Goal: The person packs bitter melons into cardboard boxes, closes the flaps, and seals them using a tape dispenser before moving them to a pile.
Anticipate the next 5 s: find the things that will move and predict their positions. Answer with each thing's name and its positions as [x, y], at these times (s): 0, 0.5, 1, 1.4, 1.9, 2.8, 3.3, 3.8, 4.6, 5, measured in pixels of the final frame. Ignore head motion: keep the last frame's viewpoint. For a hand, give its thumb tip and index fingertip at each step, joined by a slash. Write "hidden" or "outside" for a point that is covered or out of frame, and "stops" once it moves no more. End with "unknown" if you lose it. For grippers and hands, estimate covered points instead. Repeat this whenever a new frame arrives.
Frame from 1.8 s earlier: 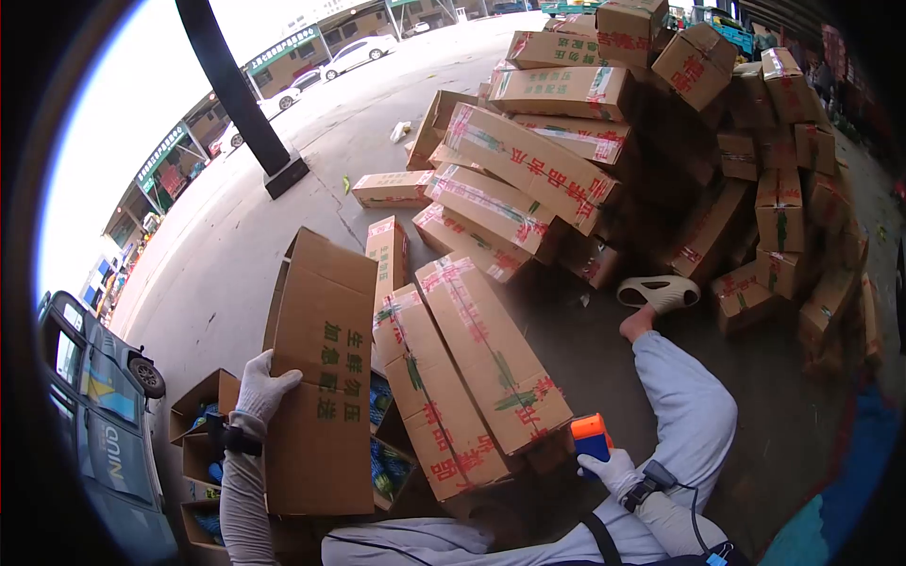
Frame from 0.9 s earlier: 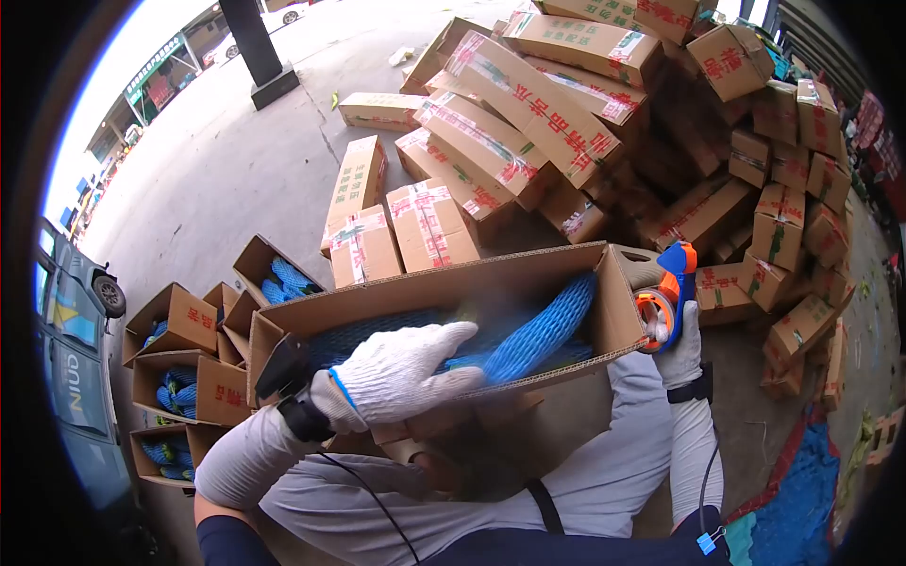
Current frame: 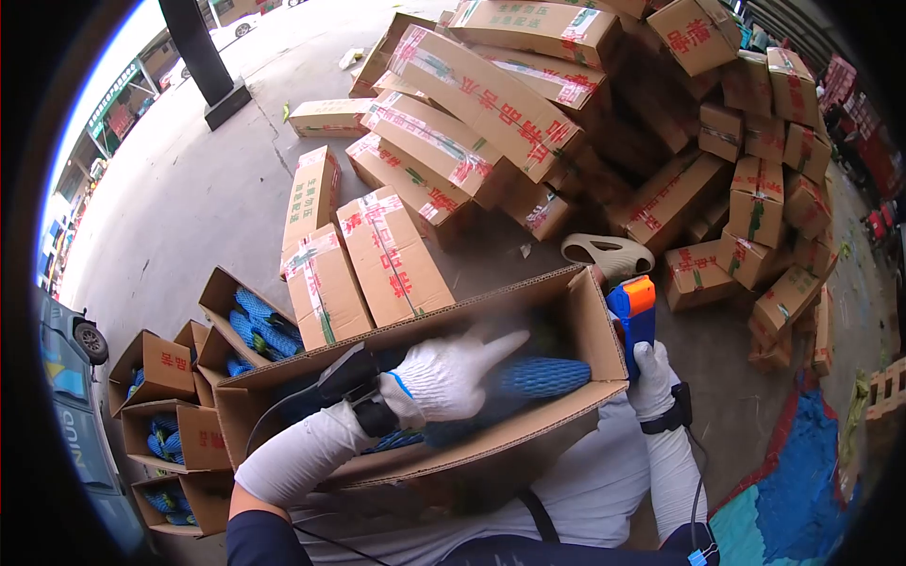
blue and orange tape dispenser: [633, 320] [671, 304] [552, 324] [548, 326] [557, 311] [553, 338] [507, 378] [441, 337] [422, 372] [408, 376]
long cardboard box of bitter melons: [422, 379] [422, 379] [361, 394] [369, 392] [379, 379] [389, 376] [375, 404] [376, 400] [309, 435] [309, 435]
bitter melon in blue foam net: [535, 376] [535, 376] [476, 366] [476, 365] [480, 357] [473, 342] hidden hidden hidden hidden
left hand: [479, 393]/[522, 339] [469, 402]/[498, 351] [231, 407]/[229, 415] [287, 431]/[276, 422] [310, 469]/[285, 422] [421, 408]/[401, 355] [414, 377]/[391, 331] [426, 409]/[404, 367] [310, 404]/[365, 353] [334, 366]/[351, 348]
right hand: [644, 341]/[620, 332] [706, 295]/[660, 292] [588, 323]/[558, 319] [582, 320]/[553, 313] [588, 301]/[560, 302] [574, 355]/[539, 335] [544, 402]/[506, 371] [468, 355]/[461, 346] [437, 383]/[457, 375] [424, 392]/[451, 383]

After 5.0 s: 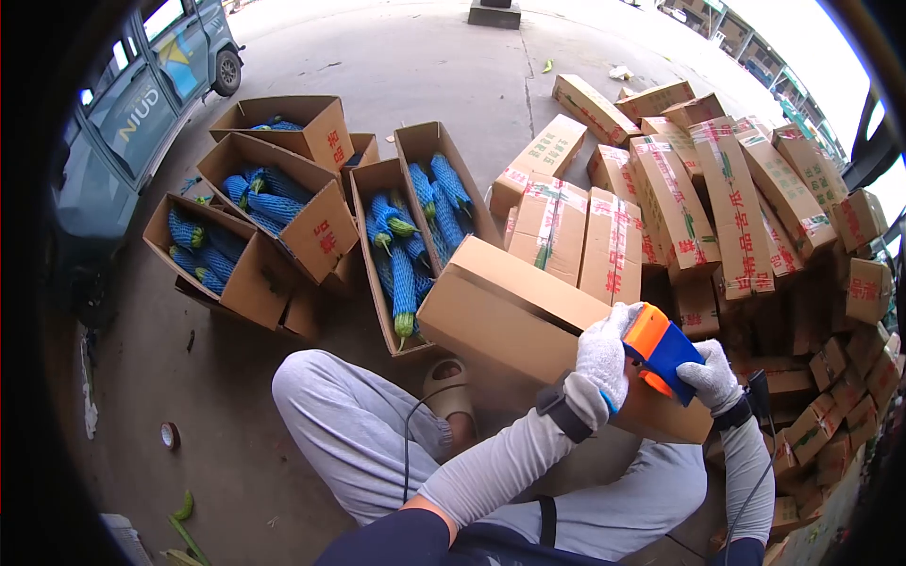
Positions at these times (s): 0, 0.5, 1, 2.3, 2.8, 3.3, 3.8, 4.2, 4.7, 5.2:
blue and orange tape dispenser: [660, 352] [672, 379] [677, 386] [633, 347] [634, 349] [715, 426] [676, 428] [655, 421] [662, 431] [685, 515]
long cardboard box of bitter melons: [559, 337] [559, 337] [589, 339] [566, 337] [592, 361] [625, 373] [621, 390] [618, 395] [620, 378] [656, 384]
left hand: [621, 302]/[639, 302] [440, 137]/[484, 149] [472, 210]/[478, 192] [446, 309]/[451, 301] [580, 314]/[587, 277] [569, 312]/[585, 276] [599, 320]/[591, 282] [625, 334]/[611, 289] [604, 318]/[590, 282] [727, 472]/[723, 481]
right hand: [680, 370]/[673, 378] [685, 391]/[680, 392] [690, 403]/[679, 393] [628, 338]/[657, 351] [624, 349]/[659, 350] [719, 433]/[722, 430] [681, 438]/[682, 429] [664, 423]/[659, 428] [667, 426]/[658, 434] [675, 538]/[672, 517]

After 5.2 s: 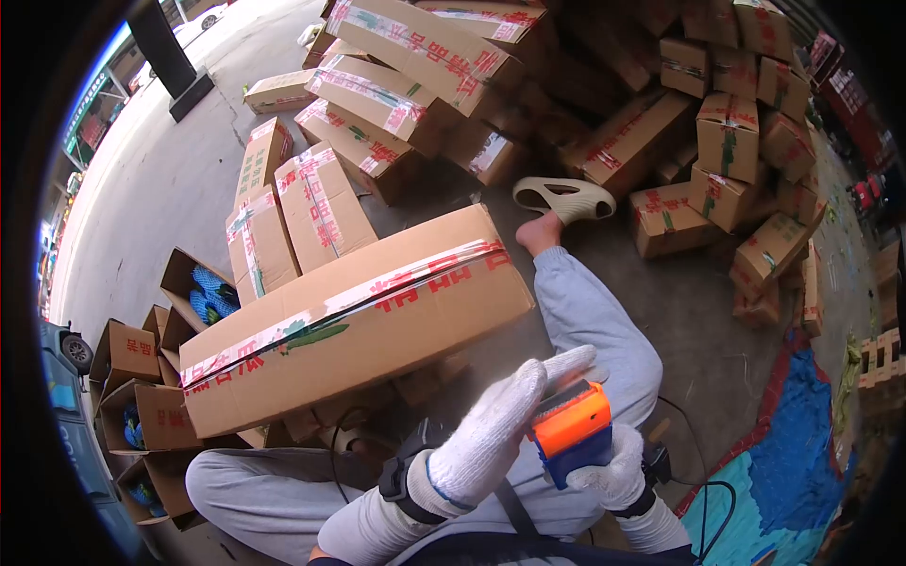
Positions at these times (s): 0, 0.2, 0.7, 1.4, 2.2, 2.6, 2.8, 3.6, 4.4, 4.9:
blue and orange tape dispenser: [572, 432] [552, 458] [514, 404] [433, 167] [561, 393] [422, 238] [327, 207] [541, 444] [517, 409] [486, 343]
long cardboard box of bitter melons: [357, 323] [357, 323] [356, 326] [328, 286] [293, 337] [293, 333] [321, 360] [345, 355] [361, 342] [362, 324]
left hand: [529, 371]/[577, 358] [536, 399]/[566, 397] [434, 205]/[422, 209] [393, 183]/[377, 171] [436, 282]/[448, 238] [240, 401]/[240, 404] [363, 446]/[352, 462] [508, 406]/[546, 397] [473, 239]/[465, 234] [458, 230]/[454, 226]
right hand: [566, 482]/[558, 441] [541, 499]/[543, 462] [511, 436]/[508, 424] [419, 141]/[402, 150] [529, 409]/[531, 385] [384, 279]/[412, 264] [322, 249]/[353, 234] [518, 493]/[515, 452] [491, 408]/[483, 393] [471, 302]/[464, 288]

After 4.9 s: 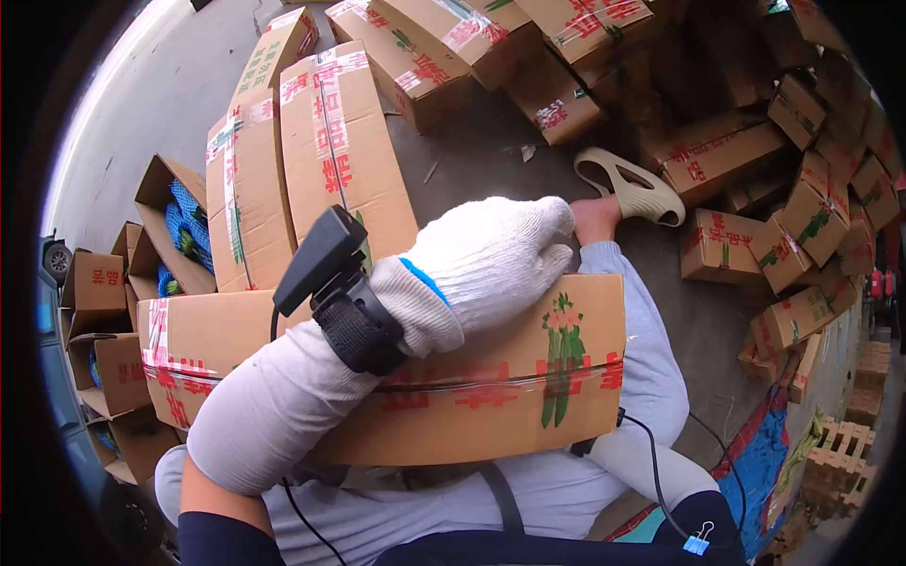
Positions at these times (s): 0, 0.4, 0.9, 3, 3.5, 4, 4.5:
blue and orange tape dispenser: [520, 361] [506, 294] [489, 219] hidden [797, 342] [496, 374] [514, 358]
left hand: [554, 246]/[544, 231] [549, 204]/[524, 181] [561, 220]/[530, 229] unknown
right hand: [513, 303]/[506, 280] [514, 223]/[505, 202] [551, 186]/[548, 167] unknown

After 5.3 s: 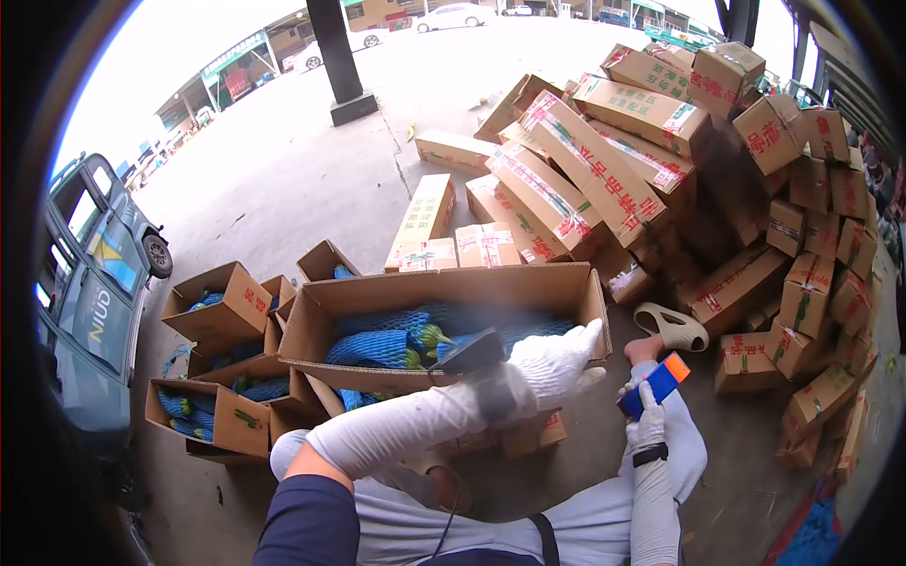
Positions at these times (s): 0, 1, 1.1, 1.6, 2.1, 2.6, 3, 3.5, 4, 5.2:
blue and orange tape dispenser: [653, 386] [529, 286] [529, 272] [482, 307] [451, 267] [434, 307] [431, 309] [426, 319] [424, 323] [613, 349]
long cardboard box of bitter melons: [442, 328] [433, 324] [436, 322] [424, 322] [426, 343] [412, 345] [412, 345] [412, 345] [421, 347] [516, 311]
left hand: [592, 368]/[585, 326] [345, 370]/[328, 345] [358, 349]/[334, 332] [414, 301]/[402, 261] [427, 346]/[419, 307] [372, 306]/[401, 286] [385, 297]/[397, 286] [256, 321]/[266, 319] [343, 382]/[346, 371] [380, 326]/[379, 296]
right hand: [644, 381]/[639, 380] [533, 288]/[531, 302] [537, 274]/[533, 289] [491, 323]/[482, 328] [462, 279]/[464, 295] [442, 309]/[454, 320] [437, 311]/[454, 320] [424, 319]/[451, 320] [398, 331]/[448, 312] [616, 351]/[620, 356]

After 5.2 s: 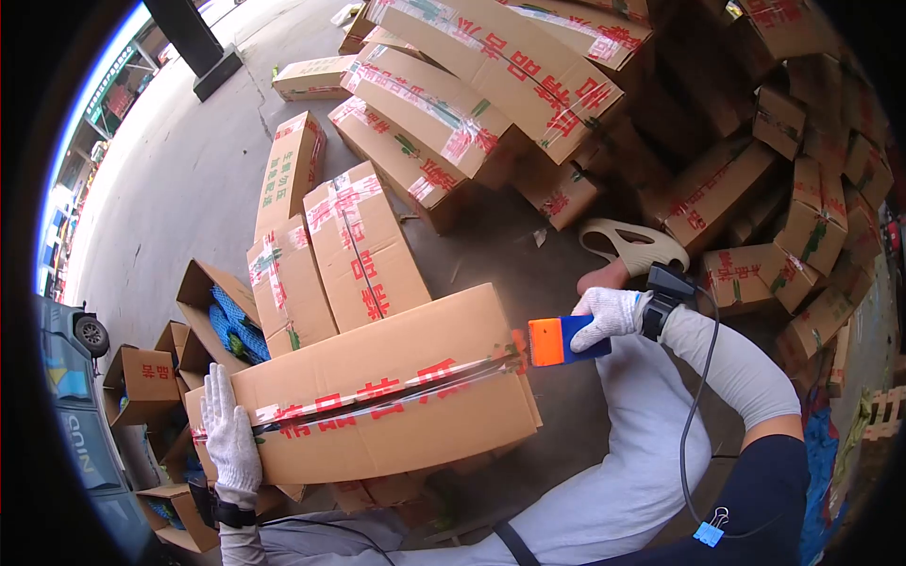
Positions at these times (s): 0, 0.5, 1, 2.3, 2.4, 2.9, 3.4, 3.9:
blue and orange tape dispenser: [566, 340] [571, 375] [623, 518] [523, 513] [522, 518] [577, 504] [591, 382] [585, 207]
long cardboard box of bitter melons: [368, 392] [336, 418] [326, 485] [332, 465] [347, 458] [445, 477] [449, 484] [435, 450]
left hand: [236, 413]/[219, 372] [349, 380]/[320, 322] [439, 471]/[454, 415] [419, 488]/[410, 395] [420, 446]/[395, 350] [572, 437]/[513, 405] [542, 431]/[524, 409] [517, 379]/[514, 353]
right hand: [572, 350]/[579, 345] [532, 381]/[547, 364] [626, 556]/[610, 500] [521, 534]/[515, 518] [516, 540]/[511, 526] [557, 528]/[555, 497] [565, 428]/[568, 395] [592, 182]/[547, 188]

